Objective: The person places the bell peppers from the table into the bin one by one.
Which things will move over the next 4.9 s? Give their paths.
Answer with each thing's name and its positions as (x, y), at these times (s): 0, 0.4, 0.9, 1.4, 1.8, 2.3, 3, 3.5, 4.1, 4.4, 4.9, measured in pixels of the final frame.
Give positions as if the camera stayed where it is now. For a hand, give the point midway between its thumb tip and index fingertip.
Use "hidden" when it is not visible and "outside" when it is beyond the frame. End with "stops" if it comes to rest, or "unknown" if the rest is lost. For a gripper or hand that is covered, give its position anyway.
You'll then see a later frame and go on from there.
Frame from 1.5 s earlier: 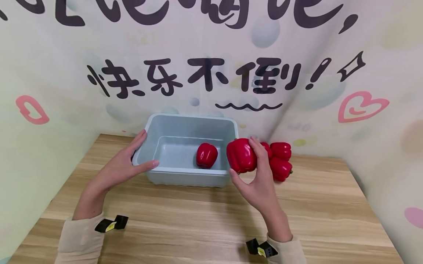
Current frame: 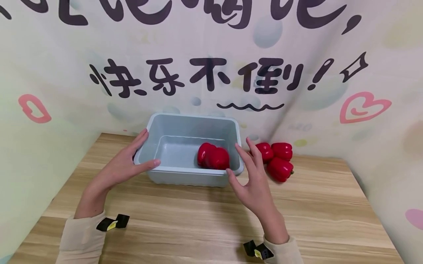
right hand: (229, 160) (230, 160) (236, 159) (246, 155) (255, 155) (261, 156) (274, 160) (282, 163) (288, 168) (286, 169) (282, 168)

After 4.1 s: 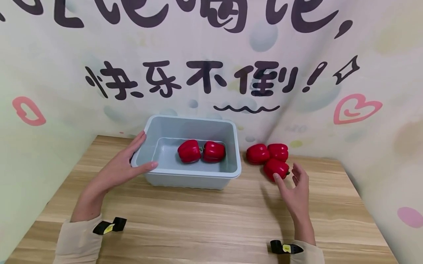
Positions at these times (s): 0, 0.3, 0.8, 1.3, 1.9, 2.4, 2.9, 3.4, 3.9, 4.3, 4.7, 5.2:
right hand: (284, 169) (282, 170) (278, 169) (276, 165) (273, 162) (274, 162) (274, 163) (275, 163) (272, 164) (270, 166) stops

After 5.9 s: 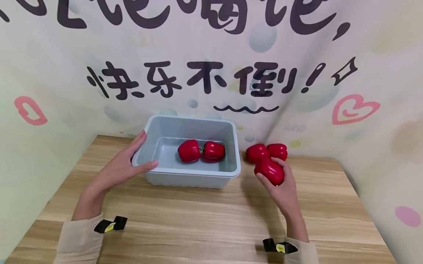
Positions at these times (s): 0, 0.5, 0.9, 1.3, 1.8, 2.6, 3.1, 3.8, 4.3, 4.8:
red bell pepper: (270, 172) (272, 171) (272, 170) (268, 170) (266, 170) (256, 170) (251, 171) (247, 167) (247, 165) (246, 164)
right hand: (264, 167) (267, 165) (267, 165) (263, 165) (260, 165) (248, 166) (243, 167) (239, 167) (240, 165) (240, 163)

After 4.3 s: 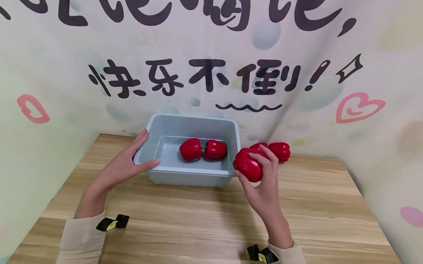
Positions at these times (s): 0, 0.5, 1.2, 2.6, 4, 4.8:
red bell pepper: (249, 164) (249, 163) (246, 160) (243, 158) (237, 158) (175, 162)
right hand: (242, 164) (242, 162) (239, 160) (239, 157) (234, 157) (230, 160)

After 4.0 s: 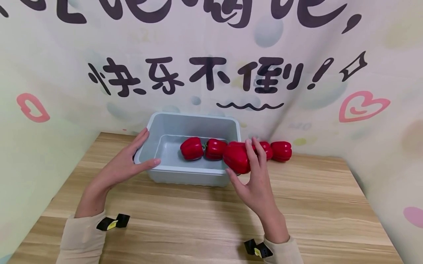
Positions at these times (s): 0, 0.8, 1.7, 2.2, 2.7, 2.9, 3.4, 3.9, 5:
red bell pepper: (238, 158) (175, 161) stops
right hand: (235, 157) (231, 159) (233, 159) (237, 158) (246, 155) (251, 154) (255, 154) (262, 156) (261, 155)

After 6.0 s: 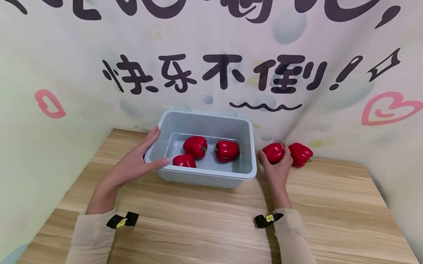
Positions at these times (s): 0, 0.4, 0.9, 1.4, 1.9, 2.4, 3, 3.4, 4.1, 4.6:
red bell pepper: (272, 153) (272, 152) (273, 152) (273, 154) (274, 156) (276, 159) (282, 162) (290, 162) stops
right hand: (271, 149) (271, 148) (271, 148) (271, 149) (271, 151) (272, 153) (276, 156) (282, 155) stops

